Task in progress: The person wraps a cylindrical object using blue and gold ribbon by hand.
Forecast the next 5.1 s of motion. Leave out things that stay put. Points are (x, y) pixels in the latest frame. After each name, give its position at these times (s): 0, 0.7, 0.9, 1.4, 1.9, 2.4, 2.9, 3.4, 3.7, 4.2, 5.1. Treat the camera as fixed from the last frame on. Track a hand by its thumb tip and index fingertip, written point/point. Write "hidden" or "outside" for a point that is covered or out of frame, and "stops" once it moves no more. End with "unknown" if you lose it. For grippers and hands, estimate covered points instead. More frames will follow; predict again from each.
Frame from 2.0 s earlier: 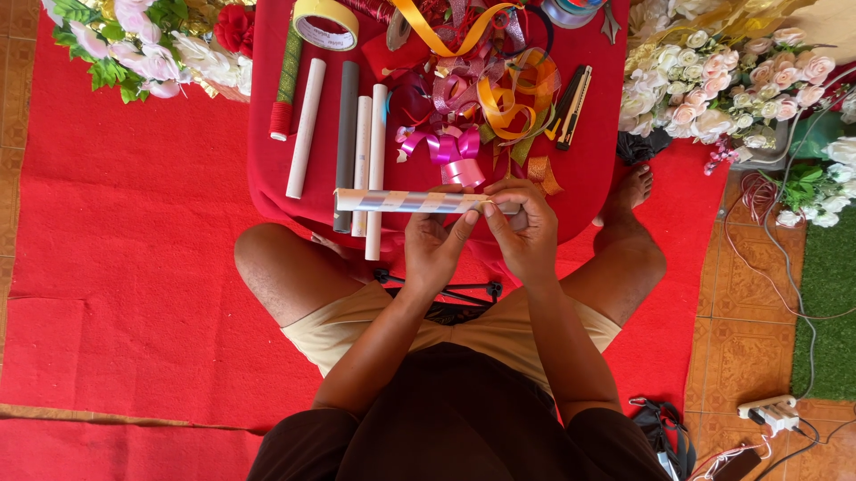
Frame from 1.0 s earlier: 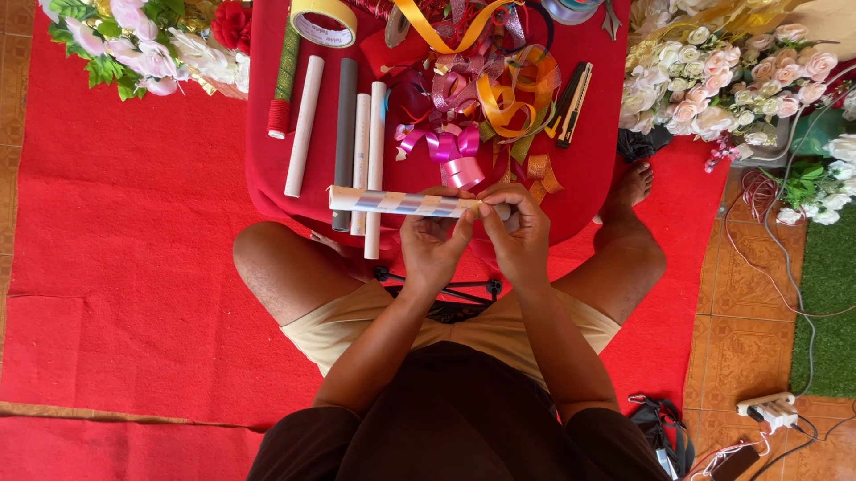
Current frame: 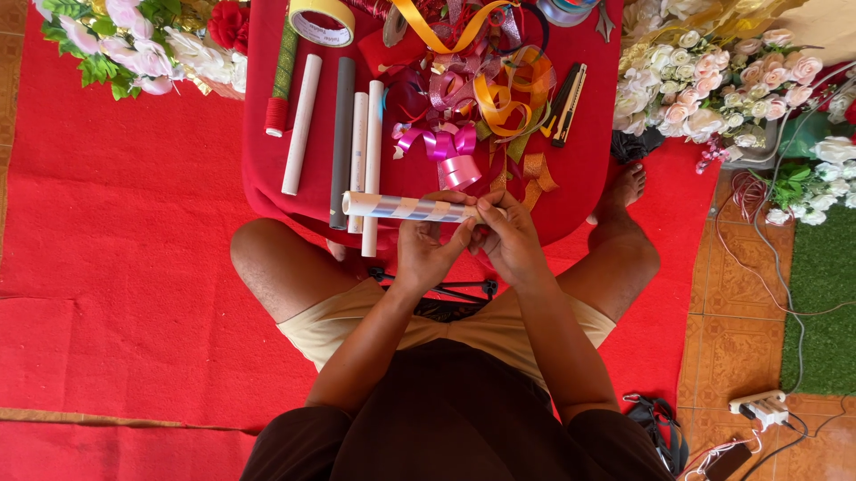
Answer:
white tube with silver spiral stripes: (423, 210) (417, 201) (419, 200) (429, 199) (425, 192) (425, 193) (419, 189) (384, 186) (364, 194) (344, 220) (368, 231)
short metallic teal ribbon: hidden hidden hidden hidden hidden hidden hidden hidden hidden outside (571, 19)
left hand: (480, 223)/(465, 200) (467, 223)/(454, 194) (468, 222)/(455, 194) (471, 223)/(461, 196) (463, 215)/(456, 184) (467, 217)/(456, 187) (452, 215)/(439, 172) (394, 197)/(393, 171) (374, 205)/(373, 181) (353, 232)/(356, 206) (382, 244)/(385, 221)
right hand: (481, 204)/(479, 207) (473, 221)/(472, 211) (479, 218)/(474, 211) (476, 226)/(477, 221) (490, 215)/(474, 212) (485, 218)/(472, 214) (480, 221)/(466, 216) (438, 234)/(420, 228) (509, 108)/(507, 105) (566, 7)/(568, 1) (625, 53)/(696, 31)

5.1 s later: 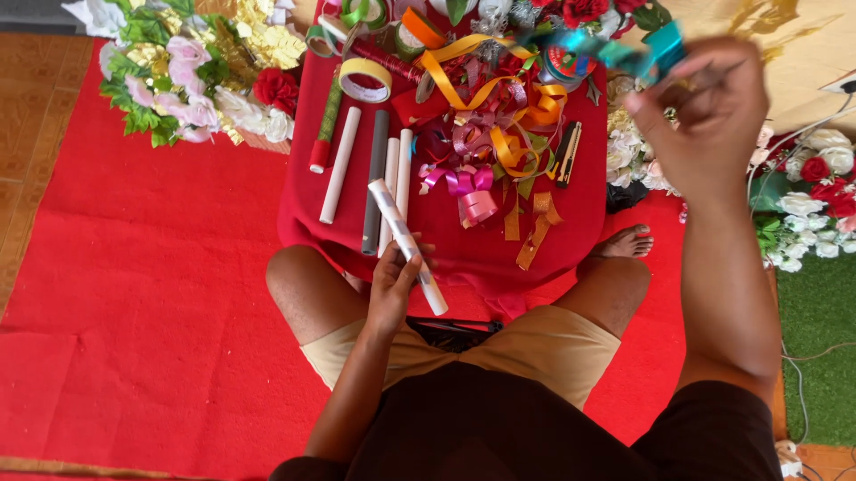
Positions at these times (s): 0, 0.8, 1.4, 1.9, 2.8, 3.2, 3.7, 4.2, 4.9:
white tube with silver spiral stripes: (407, 246) (473, 296) (490, 308) (454, 282) (405, 57) (376, 66) (361, 61) (425, 86) (485, 97)
short metallic teal ribbon: (609, 53) (500, 300) (507, 309) (542, 252) (546, 141) (564, 103) stops
long metallic teal-blue ribbon with taped end: (417, 143) (417, 143) (417, 143) (417, 143) (429, 130) (435, 124) (484, 70) (572, 93) (667, 100)
left hand: (419, 257)/(421, 238) (485, 321)/(472, 290) (501, 335)/(481, 304) (467, 296)/(450, 275) (426, 68)/(412, 58) (397, 72)/(386, 68) (381, 68)/(364, 59) (443, 103)/(424, 85) (500, 128)/(482, 107)
right hand: (631, 92)/(682, 74) (507, 302)/(515, 286) (505, 303)/(508, 296) (562, 250)/(567, 240) (514, 143)/(516, 123) (443, 133)/(443, 120) (490, 71)/(492, 68) (614, 99)/(617, 87) (690, 104)/(683, 84)

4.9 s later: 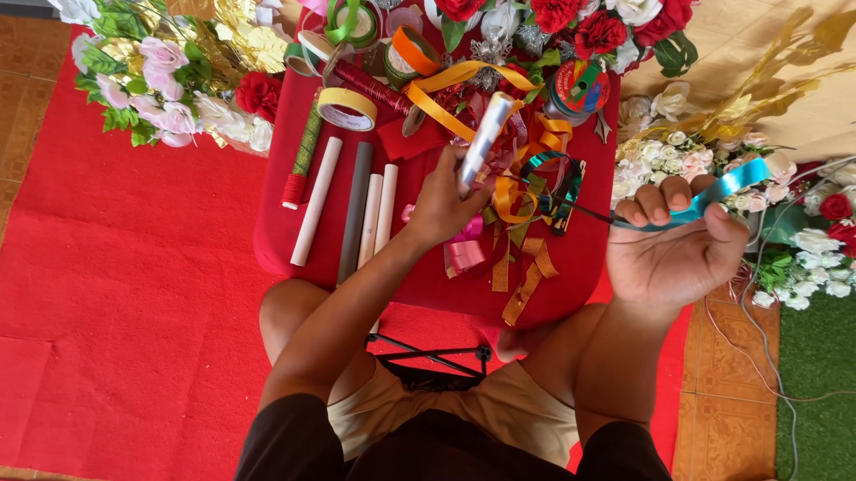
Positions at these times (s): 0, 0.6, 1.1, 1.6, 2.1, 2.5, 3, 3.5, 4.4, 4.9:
white tube with silver spiral stripes: (477, 154) (482, 150) (480, 183) (499, 210) (498, 216) (496, 217) (441, 187) (452, 191) (485, 223) (485, 224)
long metallic teal-blue ribbon with taped end: (682, 211) (746, 204) (537, 207) (517, 186) (517, 194) (524, 193) (504, 225) (507, 220) (505, 216) (508, 223)
left hand: (492, 190)/(473, 163) (495, 188)/(472, 162) (478, 208)/(478, 184) (501, 238)/(488, 182) (500, 238)/(489, 177) (502, 239)/(488, 171) (440, 185)/(446, 160) (457, 202)/(456, 167) (494, 237)/(489, 192) (493, 236)/(494, 188)
right hand: (709, 214)/(702, 193) (788, 207)/(773, 202) (530, 214)/(544, 214) (521, 202)/(527, 200) (527, 205)/(531, 195) (533, 198)/(549, 177) (523, 200)/(535, 184) (514, 202)/(518, 187) (521, 194)/(532, 188) (517, 197)/(538, 163)

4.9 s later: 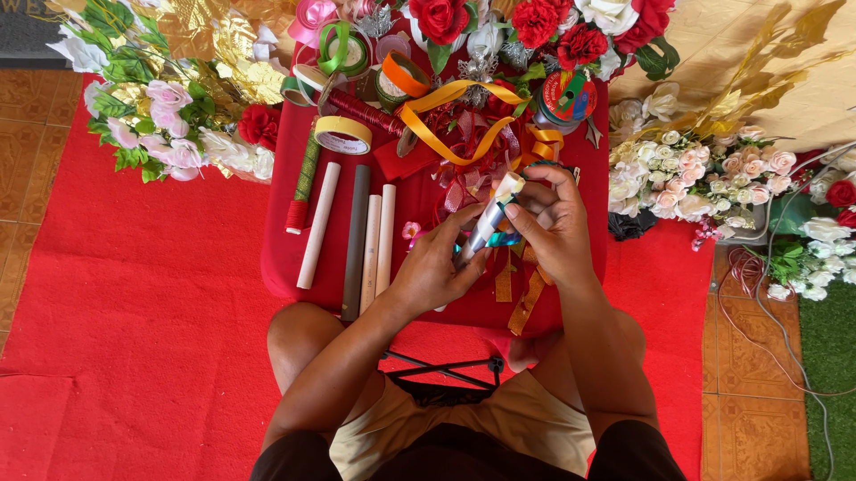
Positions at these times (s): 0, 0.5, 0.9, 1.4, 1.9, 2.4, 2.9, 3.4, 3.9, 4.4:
white tube with silver spiral stripes: (477, 238) (477, 239) (479, 233) (477, 235) (476, 234) (468, 234) (461, 235) (448, 241) (446, 243) (438, 242)
long metallic teal-blue ribbon with taped end: (502, 235) (498, 239) (492, 240) (492, 240) (485, 240) (488, 231) (481, 238) (477, 214) stops
left hand: (486, 249)/(483, 203) (479, 249)/(488, 203) (473, 246)/(491, 201) (470, 245)/(489, 197) (461, 243)/(487, 202) (480, 242)/(487, 193) (469, 237)/(480, 194) (461, 227)/(460, 181) (454, 225)/(451, 178) (455, 229)/(442, 170)
right hand: (507, 210)/(526, 175) (499, 210)/(513, 174) (497, 212)/(511, 177) (496, 212)/(510, 177) (491, 216)/(505, 178) (491, 216)/(503, 179) (487, 217)/(496, 179) (484, 220)/(497, 179) (487, 225)/(487, 200) (492, 223)/(493, 205)

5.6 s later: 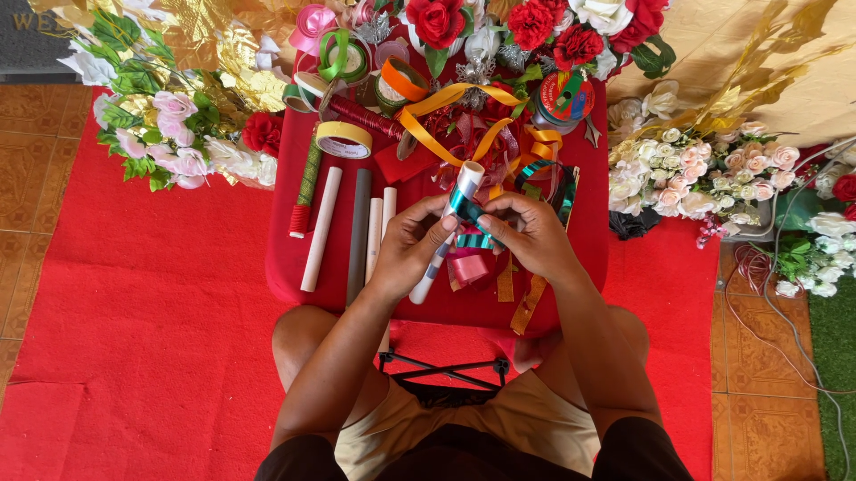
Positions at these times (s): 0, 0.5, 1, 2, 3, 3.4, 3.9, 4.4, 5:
white tube with silver spiral stripes: (445, 232) (443, 234) (448, 233) (450, 225) (451, 222) (457, 221) (450, 215) stops

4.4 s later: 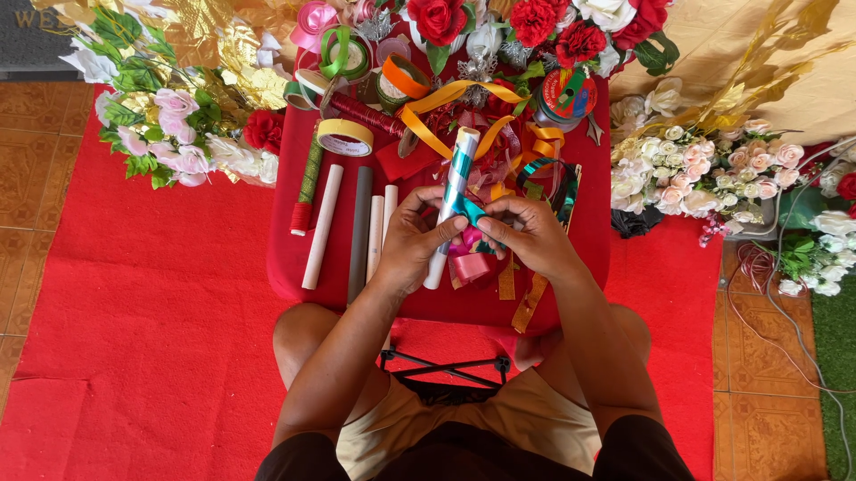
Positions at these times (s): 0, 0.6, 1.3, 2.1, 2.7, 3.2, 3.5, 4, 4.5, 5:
white tube with silver spiral stripes: (449, 210) (449, 208) (456, 211) (465, 211) (464, 206) (464, 206) (464, 206) (466, 200) (462, 190) (458, 190)
left hand: (464, 220)/(450, 192) (469, 222)/(449, 191) (465, 217)/(461, 196) (476, 228)/(466, 201) (473, 215)/(465, 199) (466, 214)/(466, 202) (473, 220)/(468, 202) (470, 219)/(462, 199) (457, 211)/(455, 194) (467, 220)/(456, 193)

